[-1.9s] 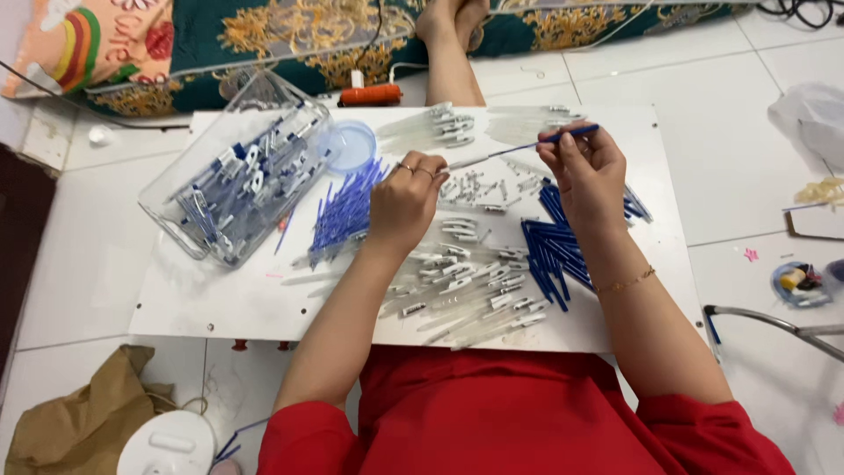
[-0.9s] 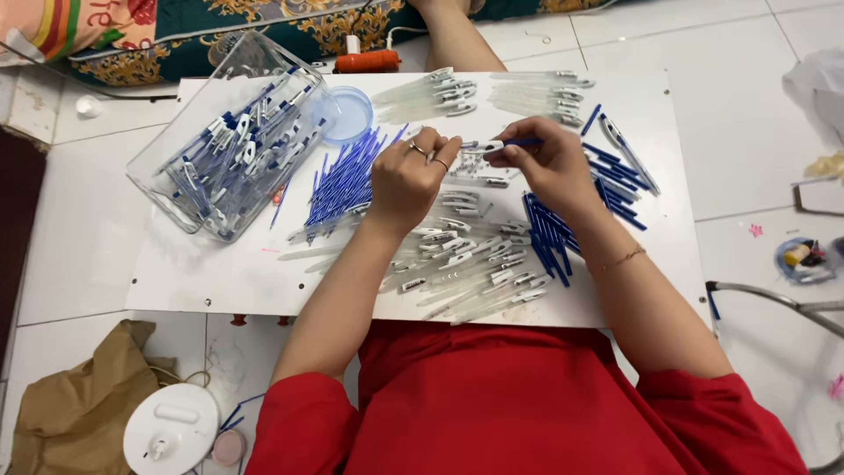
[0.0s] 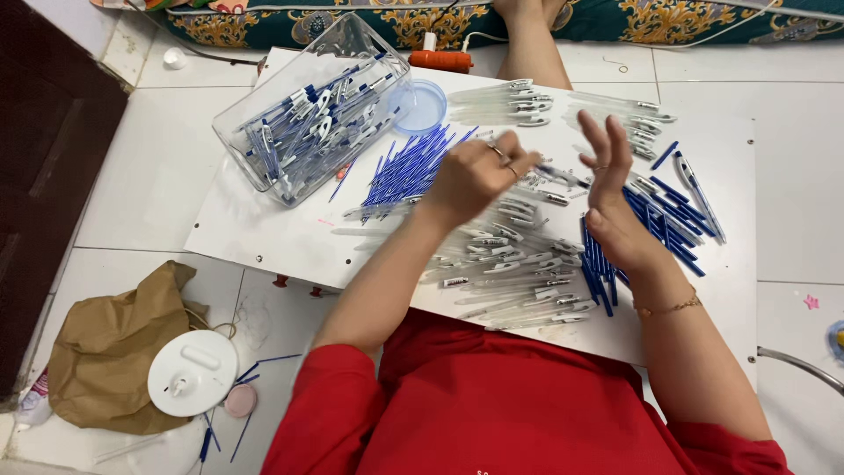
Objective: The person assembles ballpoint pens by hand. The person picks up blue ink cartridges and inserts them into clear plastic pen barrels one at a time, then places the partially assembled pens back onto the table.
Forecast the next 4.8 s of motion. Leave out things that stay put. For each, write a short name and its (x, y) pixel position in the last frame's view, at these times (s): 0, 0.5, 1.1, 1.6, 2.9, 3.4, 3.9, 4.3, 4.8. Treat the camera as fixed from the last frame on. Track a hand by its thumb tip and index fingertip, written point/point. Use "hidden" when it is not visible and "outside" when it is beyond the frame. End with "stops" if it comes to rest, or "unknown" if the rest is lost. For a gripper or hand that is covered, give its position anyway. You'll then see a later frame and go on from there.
thin blue ink cartridge: hidden hidden hidden (482, 94) (507, 140) (512, 142) (513, 153) (531, 151) (539, 138)
left hand: (533, 151)/(534, 155) (301, 106)/(270, 75) (457, 163)/(456, 160) (486, 127)/(481, 123) (535, 154)/(531, 149) (542, 156)/(535, 150) (542, 170)/(537, 164) (552, 178)/(547, 172) (548, 174)/(543, 170)
right hand: (590, 218)/(613, 117) (582, 168)/(587, 158) (570, 191)/(573, 177) (548, 188)/(543, 173) (557, 178)/(559, 159) (556, 174)/(554, 164) (560, 171)/(562, 162) (551, 181)/(552, 168) (549, 186)/(547, 175)

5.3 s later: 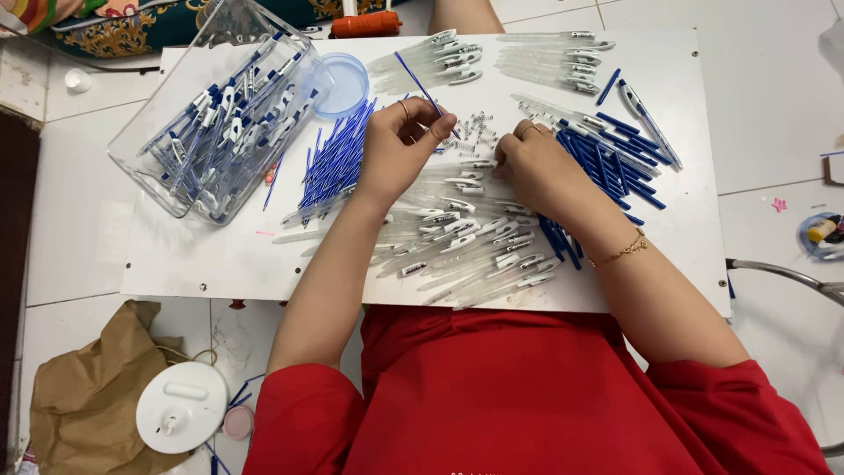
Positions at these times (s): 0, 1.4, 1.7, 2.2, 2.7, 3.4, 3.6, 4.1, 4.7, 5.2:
thin blue ink cartridge: (426, 94) (389, 83) (414, 85) (390, 61) (367, 67) (469, 127) stops
clear pen barrel with white clip: hidden (462, 153) (463, 155) (445, 154) (438, 147) (429, 138) stops
dark blue pen tube: hidden hidden hidden hidden hidden (539, 94) (527, 100) (525, 102) stops
small metal spring: (454, 132) (429, 110) hidden hidden hidden hidden hidden hidden hidden hidden
left hand: (454, 118)/(446, 121) (415, 88)/(421, 101) (443, 104)/(447, 116) (410, 98)/(422, 97) (358, 81)/(376, 92) (459, 133)/(457, 134) stops
right hand: (499, 170)/(504, 160) (478, 174)/(464, 175) (476, 173)/(464, 170) (496, 136)/(496, 131) (560, 159)/(580, 146) (556, 80)/(544, 83) (546, 87)/(534, 90) (545, 89)/(534, 91) (531, 96)/(525, 96) (538, 93)/(534, 95)

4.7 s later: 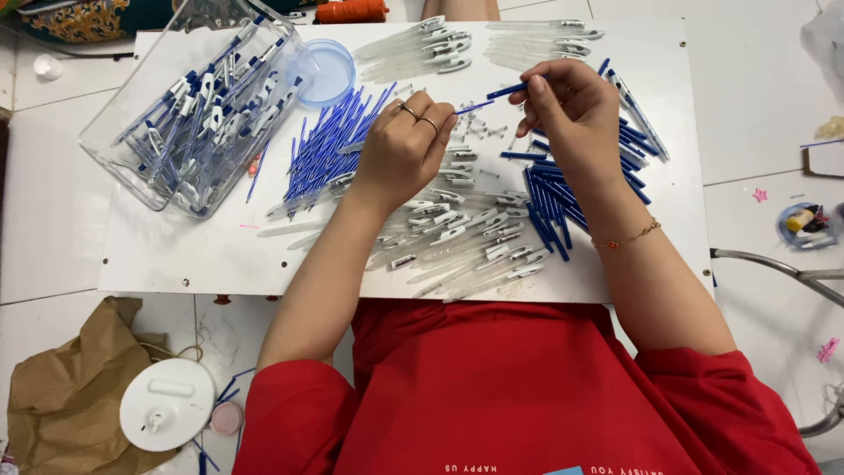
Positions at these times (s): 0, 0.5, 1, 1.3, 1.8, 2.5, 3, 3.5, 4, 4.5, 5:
clear pen barrel with white clip: (421, 124) (421, 124) (422, 124) (422, 138) (427, 136) (455, 167) hidden hidden hidden hidden hidden
dark blue pen tube: (513, 88) (519, 88) (515, 91) (482, 119) (483, 125) (477, 163) hidden hidden hidden hidden hidden
thin blue ink cartridge: hidden hidden hidden hidden hidden hidden hidden hidden (414, 123) (432, 107) (429, 97)
left hand: (451, 117)/(449, 116) (452, 117)/(450, 113) (453, 117)/(451, 114) (472, 145)/(470, 118) (456, 133)/(470, 107) (447, 145)/(465, 131) (223, 72)/(175, 48) (375, 112)/(374, 87) (409, 120)/(407, 115) (434, 102)/(422, 93) (426, 93)/(414, 85)
right hand: (529, 79)/(523, 79) (536, 76)/(531, 78) (531, 79)/(526, 80) (498, 114)/(491, 110) (488, 126)/(481, 112) (467, 173)/(477, 153) (506, 116)/(520, 126) (518, 136)/(520, 120) (506, 131)/(498, 124) (503, 125)/(507, 122) (483, 131)/(475, 126)

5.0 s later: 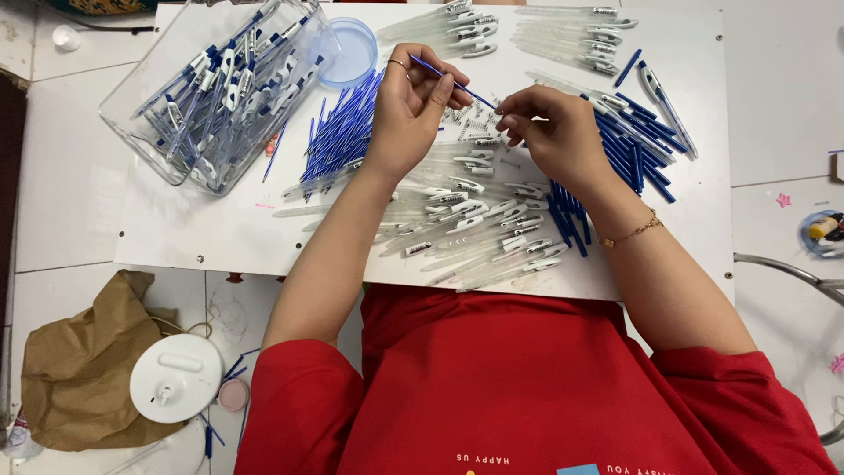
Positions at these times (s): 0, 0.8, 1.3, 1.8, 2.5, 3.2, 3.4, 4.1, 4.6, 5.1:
thin blue ink cartridge: (454, 82) (485, 79) (464, 73) (506, 114) (519, 123) (511, 101) (514, 105) (493, 113) (508, 77) (509, 73)
dark blue pen tube: hidden hidden (548, 145) (547, 116) (569, 73) (569, 69) (563, 73) (549, 89) (572, 71) (576, 67)
clear pen barrel with white clip: hidden hidden hidden hidden hidden hidden hidden hidden (455, 143) (417, 56)
small metal spring: (500, 113) (502, 115) (474, 124) hidden hidden hidden hidden (461, 127) (479, 82) (481, 77)
left hand: (451, 77)/(439, 68) (494, 115)/(492, 112) (476, 99)/(461, 112) (499, 157)/(493, 152) (497, 153)/(491, 159) (488, 137)/(486, 141) (491, 139)/(488, 144) (466, 102)/(475, 101) (451, 146)/(447, 136) (399, 66)/(396, 67)
right hand: (506, 119)/(498, 114) (503, 114)/(506, 87) (541, 159)/(546, 133) (544, 115)/(540, 110) (570, 69)/(566, 67) (564, 63)/(555, 73) (562, 70)/(549, 71) (543, 85)/(533, 91) (564, 63)/(554, 72) (569, 60)/(560, 67)

